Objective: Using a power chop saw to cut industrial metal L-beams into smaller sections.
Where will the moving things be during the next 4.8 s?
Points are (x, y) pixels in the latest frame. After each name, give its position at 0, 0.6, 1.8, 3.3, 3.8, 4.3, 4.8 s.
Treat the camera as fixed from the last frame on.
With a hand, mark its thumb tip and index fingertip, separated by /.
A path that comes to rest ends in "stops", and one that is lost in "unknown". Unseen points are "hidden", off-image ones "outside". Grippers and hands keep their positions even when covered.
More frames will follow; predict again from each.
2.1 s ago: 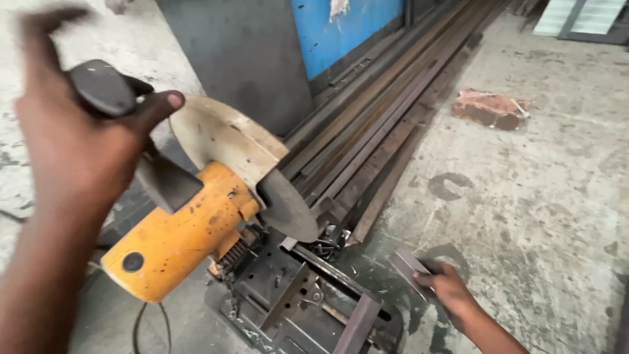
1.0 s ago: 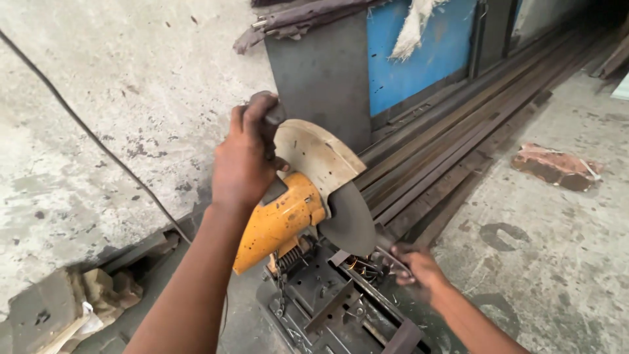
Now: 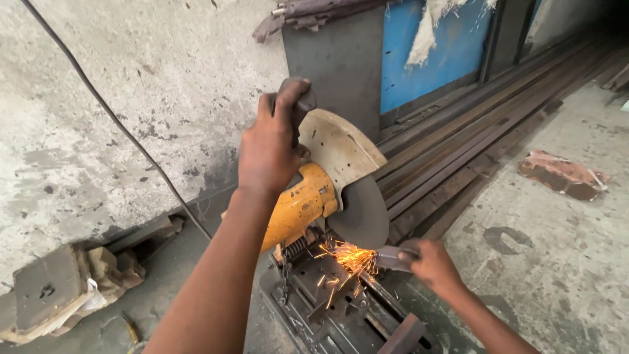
yellow chop saw: (313, 191) (314, 193) (318, 197) (331, 196) stops
short angle iron piece: (395, 259) (400, 249) (398, 255) (396, 221) (420, 256) (397, 231) (407, 266)
left hand: (299, 153)/(300, 85) (299, 157)/(300, 88) (306, 155)/(299, 87) (307, 151)/(292, 104) (306, 153)/(284, 107) (308, 152)/(279, 107) (312, 146)/(282, 120)
right hand: (400, 255)/(400, 249) (407, 248)/(402, 237) (406, 252)/(404, 244) (391, 230)/(384, 224) (424, 253)/(420, 248) (396, 234)/(387, 226) (408, 267)/(406, 261)

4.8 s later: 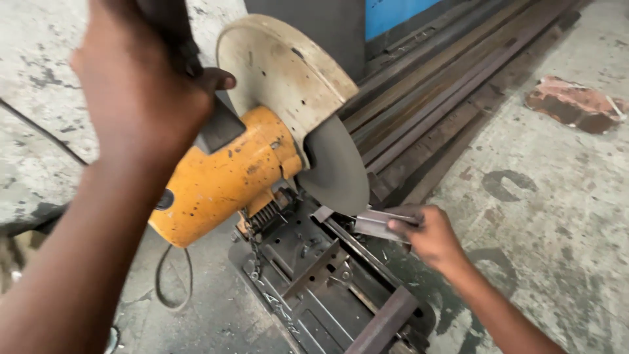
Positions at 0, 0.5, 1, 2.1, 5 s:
short angle iron piece: (385, 224) (378, 213) (362, 245) (382, 206) (419, 306)
long angle iron bar: (382, 324) (382, 324) (382, 324) (382, 324) (376, 346)
left hand: (229, 69)/(147, 11) (224, 74)/(142, 10) (215, 74)/(133, 4) (223, 81)/(169, 44) outside
right hand: (386, 225)/(384, 217) (388, 210)/(379, 198) (377, 259)/(363, 254) (390, 195)/(382, 187) (415, 306)/(420, 298)

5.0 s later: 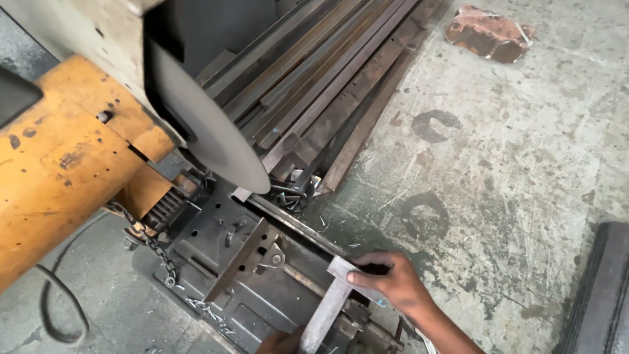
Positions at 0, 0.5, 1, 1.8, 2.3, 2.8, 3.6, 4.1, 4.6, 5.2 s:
short angle iron piece: (356, 278) (361, 274) (356, 275) (342, 274) (353, 277) (355, 278) (361, 278) (361, 277) (342, 270) (342, 273)
long angle iron bar: (323, 319) (330, 319) (338, 320) (326, 318) (335, 321) (342, 319) (342, 322) outside outside outside
small white chalk piece: hidden hidden hidden hidden hidden hidden (464, 344) (454, 319) hidden hidden
right hand: (351, 280)/(358, 268) (358, 278)/(364, 266) (359, 279)/(360, 261) (350, 281)/(347, 260) (355, 283)/(363, 271) (354, 289)/(361, 272) (447, 298)/(444, 288) (453, 320)/(453, 312) (361, 295)/(353, 281) (365, 302)/(355, 282)

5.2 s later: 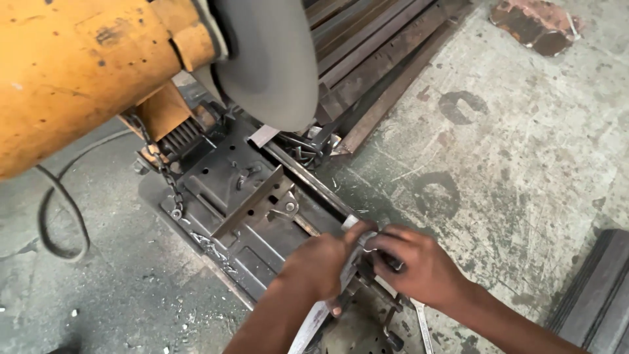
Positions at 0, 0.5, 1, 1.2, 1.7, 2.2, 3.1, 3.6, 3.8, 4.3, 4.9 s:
short angle iron piece: (358, 233) (350, 232) (352, 233) (350, 234) (351, 236) (354, 241) (369, 251) (348, 232) (348, 231) (347, 232) (355, 245)
left hand: (334, 310)/(365, 223) (327, 320)/(365, 224) (327, 322)/(366, 227) (328, 323)/(364, 226) (328, 323)/(363, 225) (326, 323)/(368, 230) (324, 320)/(370, 231) stops
right hand: (377, 263)/(371, 243) (376, 268)/(361, 252) (381, 267)/(364, 253) (387, 265)/(364, 249) (387, 275)/(368, 258) (377, 268)/(367, 259) (445, 282)/(434, 265) (364, 260)/(357, 248) (364, 263)/(355, 253) (372, 259)/(364, 247) (384, 276)/(369, 259)

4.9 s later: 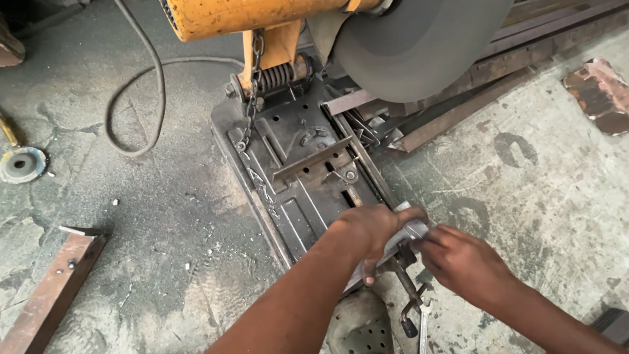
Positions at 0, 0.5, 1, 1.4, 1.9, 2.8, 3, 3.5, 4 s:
short angle iron piece: (414, 225) (427, 236) (465, 256) (494, 262) (498, 266) (508, 254) (521, 247) (474, 224) (424, 224)
long angle iron bar: (355, 279) (356, 281) (389, 252) (380, 257) (377, 258) (375, 261) (376, 259) stops
left hand: (363, 282)/(422, 219) (367, 285)/(424, 217) (371, 288)/(378, 209) (368, 281)/(362, 250) stops
right hand: (427, 263)/(416, 244) (463, 279)/(459, 269) (486, 266)/(470, 274) (494, 274)/(509, 267) (496, 291)/(507, 281) (516, 268)/(506, 258) (510, 266)/(507, 244) (467, 246)/(457, 225) (421, 224)/(416, 200)

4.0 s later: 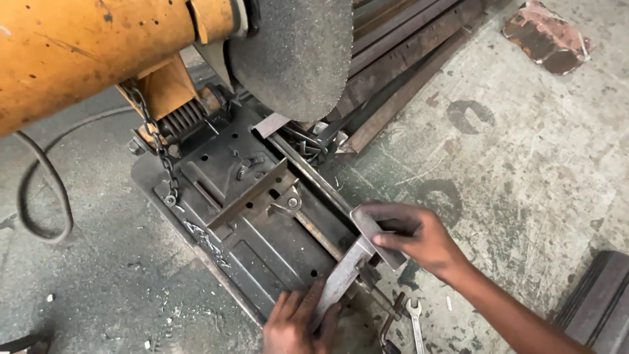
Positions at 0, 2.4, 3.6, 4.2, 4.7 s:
yellow chop saw: (172, 29) (172, 29) (172, 29) (172, 29) (233, 72)
long angle iron bar: (339, 282) hidden (222, 228) (222, 212) (189, 238)

